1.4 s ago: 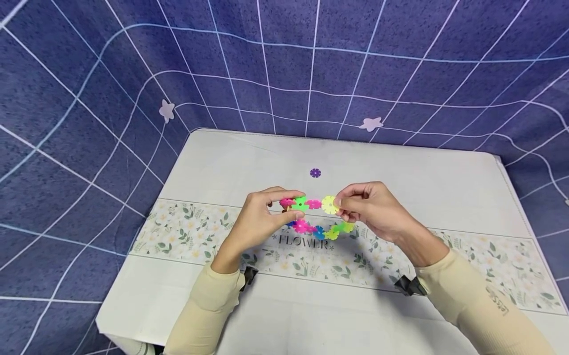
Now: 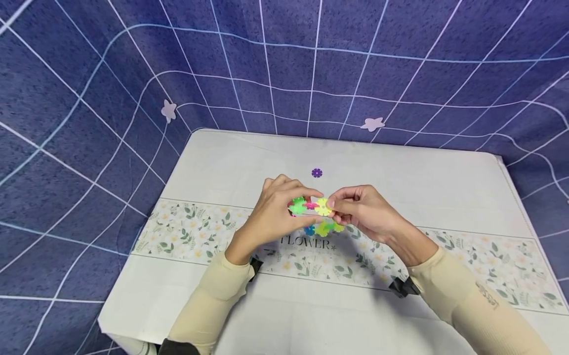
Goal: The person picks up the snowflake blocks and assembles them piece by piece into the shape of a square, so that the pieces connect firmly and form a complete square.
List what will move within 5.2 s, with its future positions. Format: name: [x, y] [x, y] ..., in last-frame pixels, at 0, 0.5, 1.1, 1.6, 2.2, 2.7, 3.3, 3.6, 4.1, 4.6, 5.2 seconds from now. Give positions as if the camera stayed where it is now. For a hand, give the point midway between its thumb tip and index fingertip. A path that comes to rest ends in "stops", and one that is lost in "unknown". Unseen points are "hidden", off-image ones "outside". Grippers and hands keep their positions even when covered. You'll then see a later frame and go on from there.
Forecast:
multicolored chain of snowflake blocks: [311, 215] [309, 216] [298, 215] [288, 212] [300, 209] [312, 218] [312, 220] [310, 220] [310, 220] [309, 228] [322, 228]
purple snowflake block: [317, 173] [317, 173] [317, 173] [317, 170] [335, 188] [341, 202] [336, 205] [334, 205] [333, 205] [334, 201] [336, 197]
left hand: [315, 208] [310, 207] [299, 204] [291, 201] [300, 196] [315, 205] [314, 209] [313, 209] [314, 207] [312, 202] [318, 199]
right hand: [322, 206] [320, 198] [323, 177] [310, 173] [334, 190] [340, 206] [333, 211] [329, 211] [329, 209] unknown

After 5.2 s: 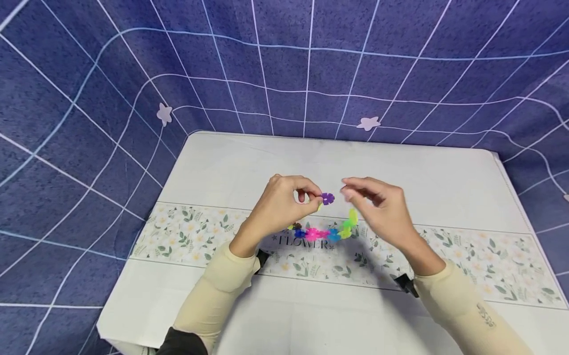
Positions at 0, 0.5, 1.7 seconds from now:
multicolored chain of snowflake blocks: [318, 229] [324, 222] [331, 220]
purple snowflake block: [327, 198] [316, 186] [319, 201]
left hand: [314, 200] [305, 188] [310, 204]
right hand: [339, 190] [356, 204] unknown

